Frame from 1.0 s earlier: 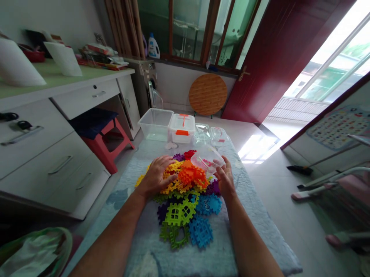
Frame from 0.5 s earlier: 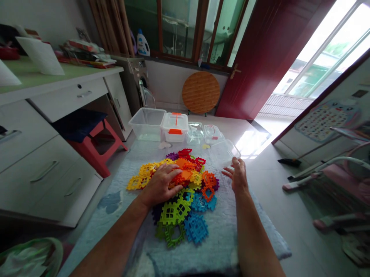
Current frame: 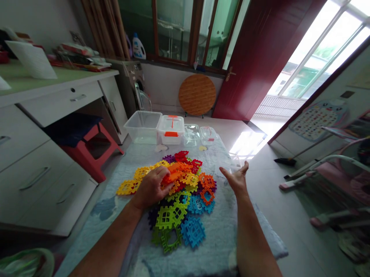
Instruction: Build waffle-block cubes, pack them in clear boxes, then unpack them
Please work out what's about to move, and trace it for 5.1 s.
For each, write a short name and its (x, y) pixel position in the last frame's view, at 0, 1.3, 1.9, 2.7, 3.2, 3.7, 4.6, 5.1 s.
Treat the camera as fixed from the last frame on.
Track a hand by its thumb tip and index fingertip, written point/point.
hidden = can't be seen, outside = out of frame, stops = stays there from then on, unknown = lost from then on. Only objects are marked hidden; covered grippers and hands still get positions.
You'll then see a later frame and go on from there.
left hand: (171, 182)/(169, 179) (165, 174)/(164, 171) (172, 186)/(170, 169) (174, 178)/(172, 166) (169, 258)/(167, 199) (167, 242)/(156, 194) (184, 190)/(180, 171) (161, 181)/(163, 175)

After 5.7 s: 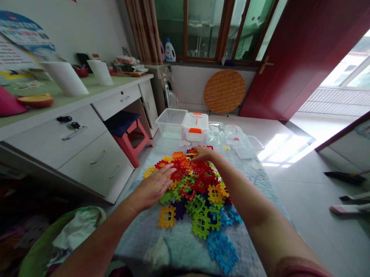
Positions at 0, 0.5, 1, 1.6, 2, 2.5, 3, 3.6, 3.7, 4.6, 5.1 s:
pile of colorful waffle blocks: (195, 194) (200, 196) (199, 198) (201, 200) (197, 195) (193, 191) (191, 189) (192, 193) stops
left hand: (172, 180)/(178, 169) (186, 162)/(181, 153) (197, 174)/(198, 154) (205, 180)/(212, 172) (208, 250)/(216, 206) (225, 272)/(231, 240) (201, 233)/(209, 215) (175, 199)/(173, 181) (174, 195)/(171, 179) (169, 169)/(169, 163) (160, 166)/(161, 163)
right hand: (191, 162)/(191, 151) (213, 162)/(208, 160) (202, 159)/(205, 153) (223, 171)/(223, 168) (242, 208)/(242, 180) (233, 211)/(232, 190) (205, 196)/(209, 186) (193, 159)/(196, 152) (193, 161)/(195, 153) (235, 154)/(235, 148) (245, 151)/(245, 147)

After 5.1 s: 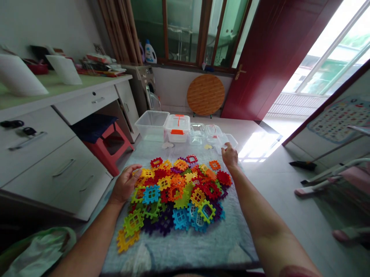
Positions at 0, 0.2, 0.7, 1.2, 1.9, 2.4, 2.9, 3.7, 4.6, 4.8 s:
pile of colorful waffle blocks: (175, 195) (175, 195) (174, 195) (175, 196) (175, 196) (174, 199) (173, 203) stops
right hand: (223, 148)/(224, 145) (222, 149)/(225, 143) (219, 172)/(214, 169) (189, 161)/(187, 156) (153, 170)/(152, 164) (177, 162)/(175, 162) (213, 166)/(209, 159) (238, 177)/(237, 187) (232, 188)/(229, 184) (228, 196)/(223, 185)

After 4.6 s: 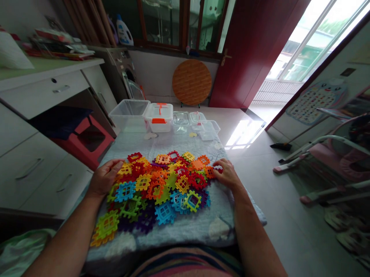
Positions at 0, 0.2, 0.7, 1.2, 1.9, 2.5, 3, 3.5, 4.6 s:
orange waffle block: (216, 168) (213, 170) (219, 156) (217, 152) stops
orange waffle block: (198, 165) (198, 165) (198, 165) (198, 165) (198, 165) (199, 163) (199, 162) (214, 150) (215, 150)
right hand: (214, 170)/(212, 168) (210, 179)/(206, 169) (217, 156)/(219, 150) (214, 155)/(219, 148) (207, 161)/(202, 155) (204, 169)/(195, 159) (202, 169)/(195, 158) (211, 152)/(218, 149) (205, 165)/(203, 162)

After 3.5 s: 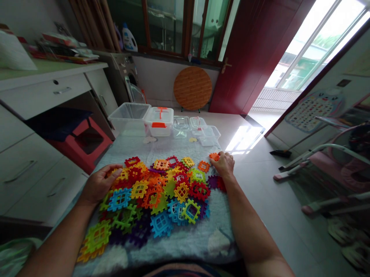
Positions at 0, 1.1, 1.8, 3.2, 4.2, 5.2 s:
orange waffle block: (203, 166) (203, 166) (209, 163) (215, 155) stops
lime green waffle block: (187, 162) (187, 162) (187, 162) (187, 162) (187, 162) (204, 156)
right hand: (211, 158)/(218, 155) (205, 172)/(202, 169) (207, 168)/(211, 159) (212, 157)/(220, 155) (192, 168)/(186, 156) (205, 156)/(205, 157)

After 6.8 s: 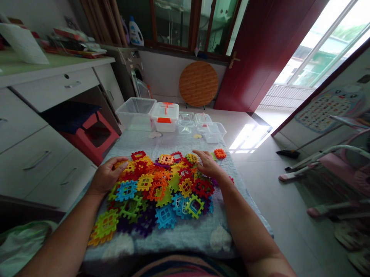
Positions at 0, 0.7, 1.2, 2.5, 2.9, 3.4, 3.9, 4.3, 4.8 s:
left hand: (127, 164)/(127, 161) (127, 164)/(127, 161) (127, 164)/(127, 161) (127, 164)/(128, 161) (127, 164)/(128, 161) (127, 164)/(128, 161) (127, 164)/(127, 161) (149, 153)/(147, 146) (193, 168)/(191, 163)
right hand: (200, 164)/(192, 152) (197, 156)/(193, 150) (195, 163)/(190, 156) (211, 160)/(205, 151) (195, 161)/(192, 151) (191, 163)/(188, 157) (199, 159)/(192, 149) (199, 158)/(192, 149) (214, 151)/(211, 143)

